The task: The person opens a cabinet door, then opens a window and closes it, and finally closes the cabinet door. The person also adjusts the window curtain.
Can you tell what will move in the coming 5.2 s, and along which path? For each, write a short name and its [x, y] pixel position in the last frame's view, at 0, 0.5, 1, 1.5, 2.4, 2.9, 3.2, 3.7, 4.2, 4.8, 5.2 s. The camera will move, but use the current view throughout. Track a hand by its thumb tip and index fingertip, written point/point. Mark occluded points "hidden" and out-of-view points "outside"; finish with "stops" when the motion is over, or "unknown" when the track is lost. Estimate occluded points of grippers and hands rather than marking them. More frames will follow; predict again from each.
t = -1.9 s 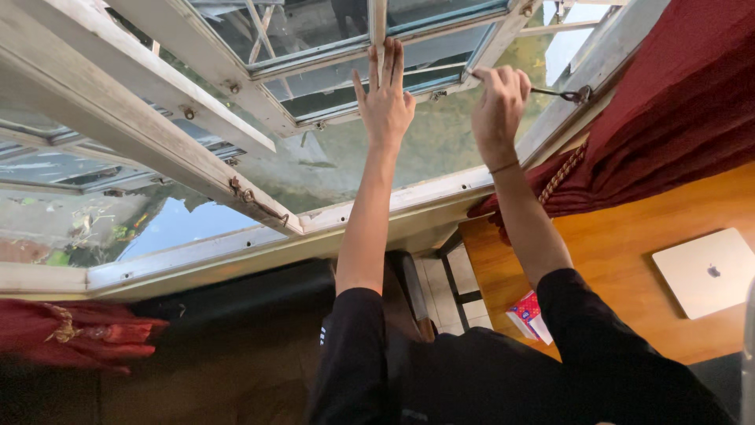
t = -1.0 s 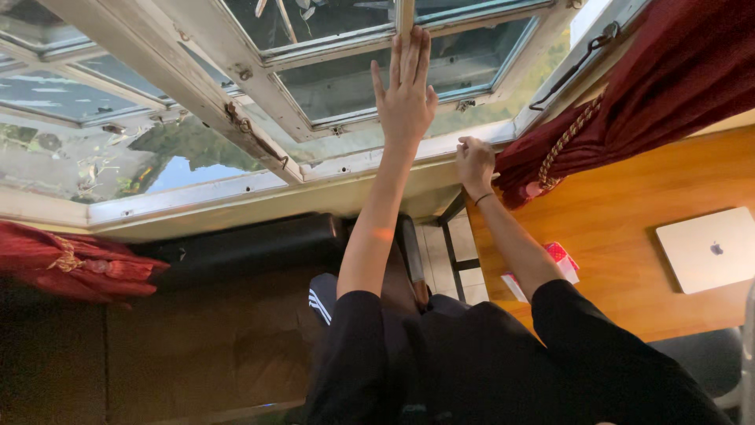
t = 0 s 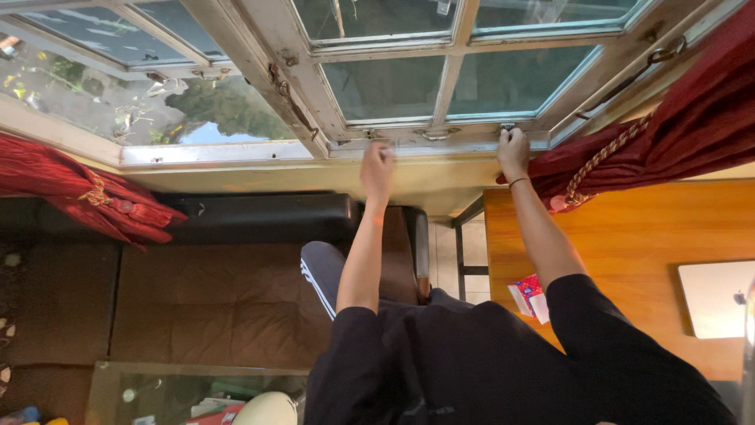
white-framed window sash: [458, 47] [461, 55] [462, 59] [460, 61] [461, 59] [244, 98] stops
white-framed window sash: [112, 18] [112, 18] [112, 18] [112, 18] [112, 18] [112, 18] [112, 18] [112, 18] [112, 18] outside outside
left hand: [389, 151]/[386, 148] [434, 151]/[435, 143] [438, 155]/[438, 145] [437, 156]/[439, 147] [436, 157]/[438, 145] [425, 163]/[427, 149] [358, 169]/[357, 161] [192, 161]/[192, 162] [27, 82]/[34, 73] outside outside
right hand: [503, 124]/[506, 133] [504, 132]/[504, 141] [506, 140]/[507, 145] [501, 147]/[504, 149] [504, 147]/[507, 147] [479, 157]/[485, 163] [390, 175]/[396, 178] [234, 165]/[236, 156] [127, 51]/[100, 7] [136, 42]/outside [140, 36]/outside

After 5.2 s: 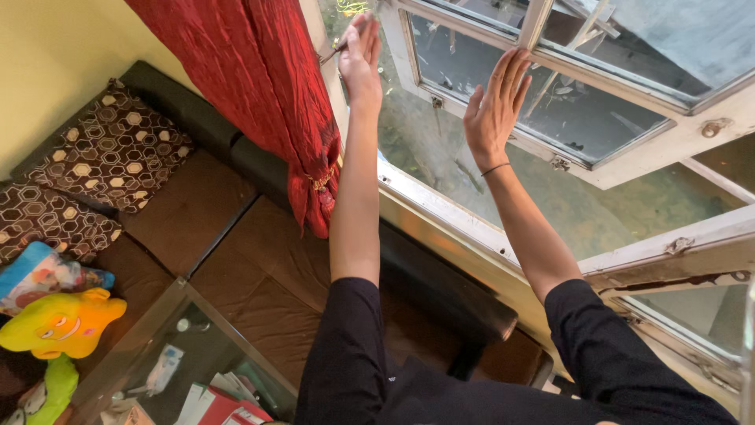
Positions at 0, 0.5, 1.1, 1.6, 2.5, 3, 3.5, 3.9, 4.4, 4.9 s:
white-framed window sash: [525, 50] [511, 71] [493, 100] [475, 105] [464, 119] [463, 122] [461, 126] [475, 126] stops
metal window stay hook: [339, 50] [337, 101] [336, 114] [336, 114] [336, 114] [336, 114] [336, 114] [336, 114] hidden hidden
left hand: [351, 35]/[362, 20] [356, 125]/[354, 117] [458, 203]/[463, 185] [455, 210]/[458, 195] [444, 218]/[447, 210] [443, 219]/[448, 210] [443, 220]/[447, 209] [473, 254]/[465, 233] [677, 376]/[669, 369] outside
right hand: [483, 87]/[515, 52] [476, 113]/[497, 77] [474, 158]/[479, 105] [480, 219]/[485, 208] [510, 248]/[510, 251] [504, 242]/[498, 248] [502, 242]/[496, 245] [516, 272]/[512, 277] [657, 361]/[653, 357] outside

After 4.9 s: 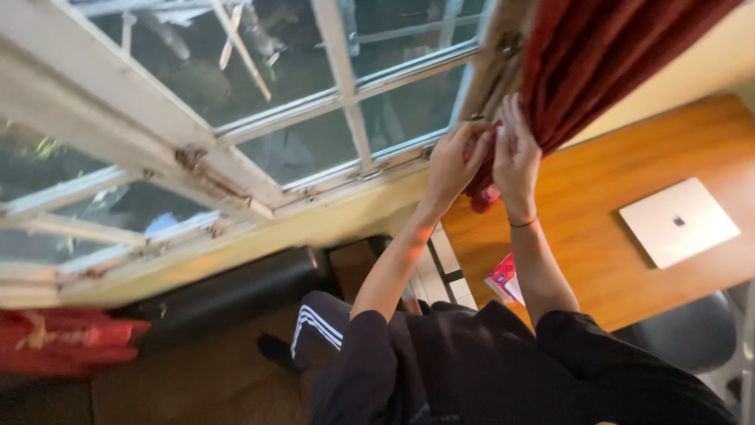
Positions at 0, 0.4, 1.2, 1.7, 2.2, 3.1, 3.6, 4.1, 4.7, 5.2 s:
red curtain: [584, 59] [627, 67] [611, 65] [620, 59] [599, 67] [415, 121] [336, 278] stops
red curtain: [47, 340] [47, 340] [47, 340] [47, 340] [47, 340] [47, 340] [47, 340] [47, 340] outside outside
braided rope curtain tieback: [486, 195] [486, 195] [549, 92] [522, 131] [483, 217] [483, 217] [483, 217] hidden hidden hidden
left hand: [485, 136]/[484, 128] [541, 103]/[556, 86] [601, 17]/outside [599, 17]/outside [570, 82]/[595, 51] [356, 183]/[350, 171] [218, 238]/[199, 229] [37, 281]/[2, 273] outside outside
right hand: [505, 130]/[515, 96] [608, 89]/[624, 65] [549, 96]/[563, 87] [568, 79]/[571, 74] [573, 133]/[595, 125] [371, 138]/[415, 106] [247, 238]/[242, 201] [139, 281]/[112, 264] [1, 299]/outside outside

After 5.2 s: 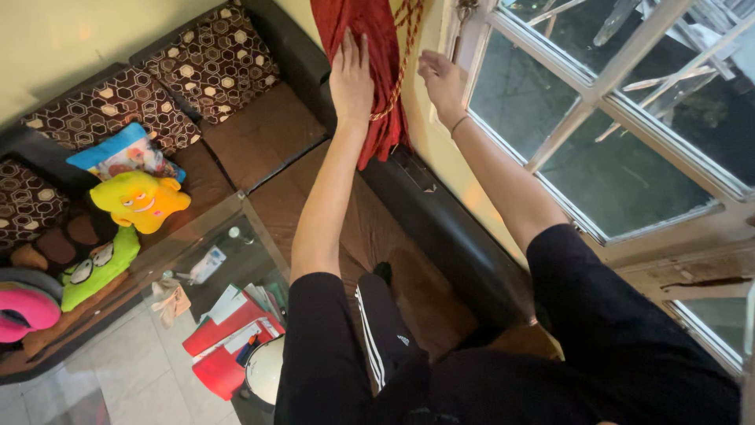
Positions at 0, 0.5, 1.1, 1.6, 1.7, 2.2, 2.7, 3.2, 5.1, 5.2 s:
red curtain: [360, 53] [366, 51] [369, 62] [420, 76] [435, 78] [493, 121] [751, 306] outside [720, 354] [708, 365]
braided rope curtain tieback: [395, 89] [402, 99] [401, 102] [461, 184] [461, 184] hidden hidden hidden hidden hidden
left hand: [363, 69]/[361, 32] [371, 71]/[368, 35] [392, 84]/[389, 51] [457, 122]/[457, 105] [474, 114]/[469, 98] outside outside outside outside outside
right hand: [425, 66]/[425, 55] [409, 24]/[414, 5] [413, 45]/[402, 28] [480, 33]/[485, 5] [516, 11]/outside outside outside outside outside outside

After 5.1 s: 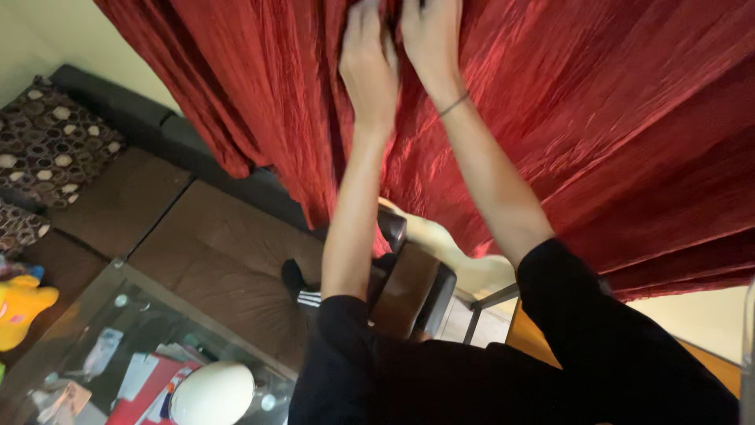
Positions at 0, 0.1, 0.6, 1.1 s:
red curtain: [590, 130] [588, 136] [582, 164] [582, 164]
red curtain: [265, 89] [268, 98] [314, 136] [314, 136]
left hand: [382, 32]/outside [391, 54]/[376, 17] [409, 128]/[390, 107] [422, 161]/[414, 140]
right hand: outside/[415, 0] [411, 33]/[416, 18] [415, 129]/[415, 97] [434, 156]/[435, 127]

